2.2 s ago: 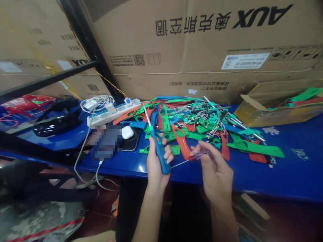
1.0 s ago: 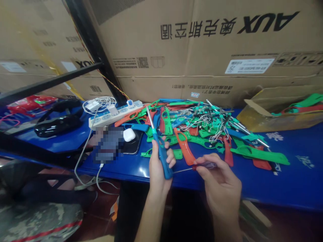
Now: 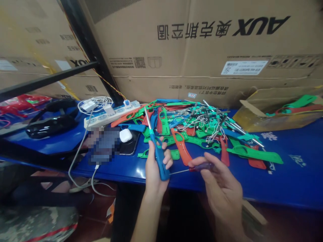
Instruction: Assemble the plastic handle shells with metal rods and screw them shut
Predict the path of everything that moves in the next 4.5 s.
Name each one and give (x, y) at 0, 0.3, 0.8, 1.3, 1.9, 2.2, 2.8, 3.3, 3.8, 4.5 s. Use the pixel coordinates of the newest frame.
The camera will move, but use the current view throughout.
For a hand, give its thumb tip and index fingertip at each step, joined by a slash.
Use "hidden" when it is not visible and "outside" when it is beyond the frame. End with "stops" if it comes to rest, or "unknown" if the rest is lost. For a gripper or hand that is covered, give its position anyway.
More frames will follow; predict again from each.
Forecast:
blue-handled lighter with metal rod: (158, 154) (158, 154) (158, 154) (159, 154) (160, 154) (169, 152) (167, 152) (173, 148) (171, 148) (169, 146)
small red-handled screwdriver: (193, 169) (192, 169) (193, 170) (193, 168) (196, 171) (204, 186) (198, 188) (203, 187) (195, 188) (192, 185)
left hand: (152, 140)/(163, 138) (151, 140)/(162, 138) (151, 140)/(161, 138) (152, 141)/(164, 138) (153, 140)/(166, 138) (167, 138)/(177, 140) (167, 138)/(176, 141) (173, 139)/(180, 143) (171, 137)/(179, 142) (169, 138)/(178, 142)
right hand: (203, 169)/(205, 154) (193, 167)/(200, 159) (202, 168)/(200, 160) (203, 167)/(201, 154) (199, 167)/(203, 167) (208, 191)/(204, 182) (197, 187)/(199, 197) (199, 188)/(200, 193) (206, 200)/(196, 189) (204, 191)/(191, 186)

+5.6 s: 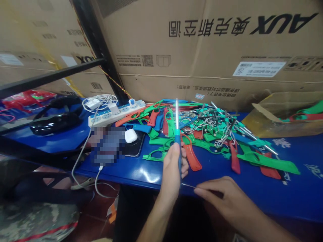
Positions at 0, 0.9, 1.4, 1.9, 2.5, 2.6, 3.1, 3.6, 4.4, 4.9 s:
blue-handled lighter with metal rod: (178, 148) (180, 146) (176, 148) (177, 149) (180, 147) (180, 147) (190, 155) (166, 162) (183, 154) (192, 157)
small red-handled screwdriver: (199, 189) (200, 188) (195, 189) (197, 190) (196, 192) (196, 193) (199, 200) (213, 190) (201, 157) (201, 157)
left hand: (177, 141)/(185, 146) (181, 144)/(185, 154) (174, 142)/(184, 148) (176, 146)/(186, 148) (178, 145)/(188, 151) (178, 146)/(189, 153) (186, 158)/(198, 157) (158, 147)/(178, 142) (183, 151)/(183, 147) (175, 147)/(178, 144)
right hand: (197, 186)/(196, 197) (193, 187)/(201, 197) (214, 204)/(197, 194) (195, 191)/(201, 200) (208, 200)/(195, 195) (202, 196)/(195, 198) (196, 204)/(200, 217) (216, 199)/(209, 194) (186, 166)/(185, 156) (197, 159)/(195, 166)

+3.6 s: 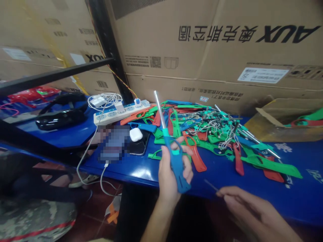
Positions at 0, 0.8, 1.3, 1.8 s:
blue-handled lighter with metal rod: (175, 160) (190, 154) (199, 157) (199, 154)
small red-handled screwdriver: (218, 191) (206, 158) (206, 158) hidden
left hand: (167, 145)/(186, 141) (191, 151)/(190, 147) (182, 146)/(184, 144) (188, 149)/(190, 147)
right hand: (222, 199)/(215, 194) (194, 165)/(192, 156) (204, 159)/(200, 166) (200, 159)/(197, 164)

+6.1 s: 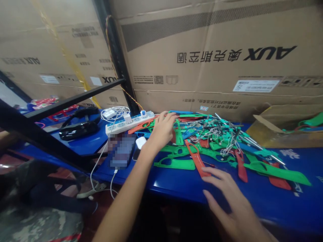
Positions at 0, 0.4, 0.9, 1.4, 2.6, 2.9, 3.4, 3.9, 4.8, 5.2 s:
green plastic handle shell: (177, 133) (181, 133) (192, 158) (198, 181) (197, 174) stops
metal rod with green collar and white wire: hidden hidden hidden hidden (201, 111) (192, 96) (168, 144) (162, 153) (156, 154) (155, 148)
left hand: (171, 129)/(182, 120) (172, 127)/(180, 129) (182, 166)/(180, 151) (187, 190)/(187, 175) (207, 113)/(204, 113) (199, 95)/(201, 101) (169, 144)/(177, 142) (169, 153)/(167, 149) (167, 155)/(162, 151) (168, 150)/(163, 149)
right hand: (205, 189)/(200, 180) (194, 184)/(192, 169) (217, 178)/(222, 161) (216, 198)/(214, 180) unknown

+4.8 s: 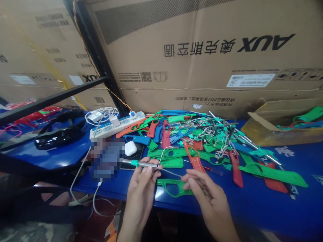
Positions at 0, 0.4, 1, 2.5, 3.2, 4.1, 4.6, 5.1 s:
metal rod with green collar and white wire: (141, 164) (139, 157) (142, 158) (148, 157) (148, 163) (148, 161) stops
metal rod with wired black igniter: hidden hidden hidden (196, 121) (161, 119) stops
left hand: (153, 165)/(149, 159) (154, 159)/(150, 157) (154, 160)/(150, 157) (158, 159)/(156, 158) (157, 161)/(159, 160) (156, 160)/(159, 159) (157, 160)/(160, 160) (159, 160)/(162, 161)
right hand: (191, 180)/(185, 174) (190, 180)/(185, 175) (195, 122)/(192, 124) (204, 87)/(205, 90) (166, 98)/(165, 96) (189, 140)/(185, 139) (200, 144)/(198, 148) (213, 134)/(210, 134)

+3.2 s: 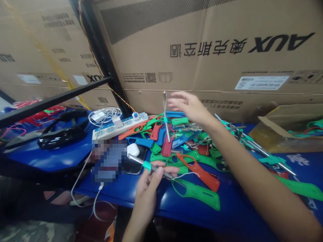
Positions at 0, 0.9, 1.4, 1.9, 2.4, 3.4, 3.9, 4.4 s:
right hand: (172, 99)/(171, 97) (195, 144)/(191, 143) (206, 149)/(204, 153) (222, 139)/(218, 138) (220, 130)/(220, 122) (210, 144)/(210, 139) (219, 134)/(216, 136) (228, 129)/(223, 132)

